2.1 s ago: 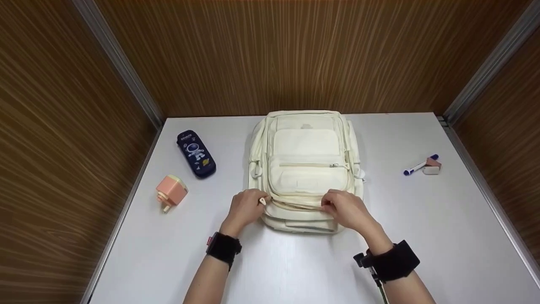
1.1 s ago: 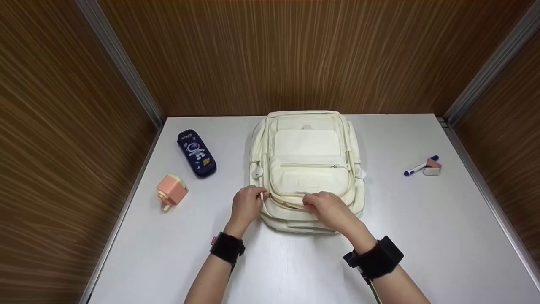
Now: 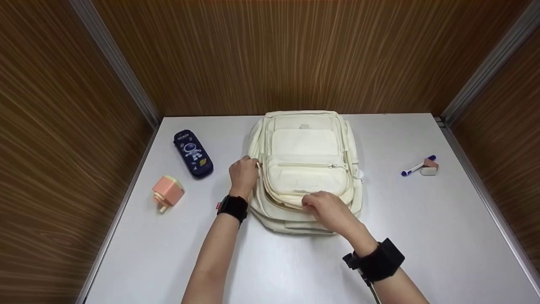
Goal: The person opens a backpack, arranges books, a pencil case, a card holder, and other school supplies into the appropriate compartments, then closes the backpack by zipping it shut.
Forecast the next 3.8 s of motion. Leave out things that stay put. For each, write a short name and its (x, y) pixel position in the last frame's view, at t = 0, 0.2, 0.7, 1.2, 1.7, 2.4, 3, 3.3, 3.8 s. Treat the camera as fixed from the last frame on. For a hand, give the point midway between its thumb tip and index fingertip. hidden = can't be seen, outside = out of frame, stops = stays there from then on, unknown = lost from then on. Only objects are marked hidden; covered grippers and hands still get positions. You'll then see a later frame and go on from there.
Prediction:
left hand: (261, 162) (262, 159) (264, 156) (298, 177) (294, 191) (283, 179) (281, 165) (266, 161) (233, 162)
right hand: (308, 206) (308, 206) (310, 203) (309, 200) (309, 200) (339, 184) (339, 155) (339, 148) (338, 144)

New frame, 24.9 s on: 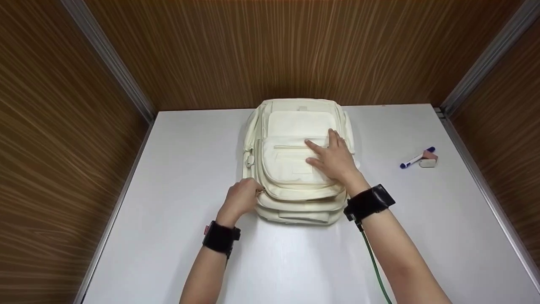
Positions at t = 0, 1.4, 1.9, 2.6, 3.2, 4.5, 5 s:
left hand: (260, 195) (289, 197) (294, 197) (291, 196) (291, 197) (316, 198) (314, 197)
right hand: (311, 148) (308, 163) (295, 201) (299, 202) (314, 202) (335, 204) (349, 199)

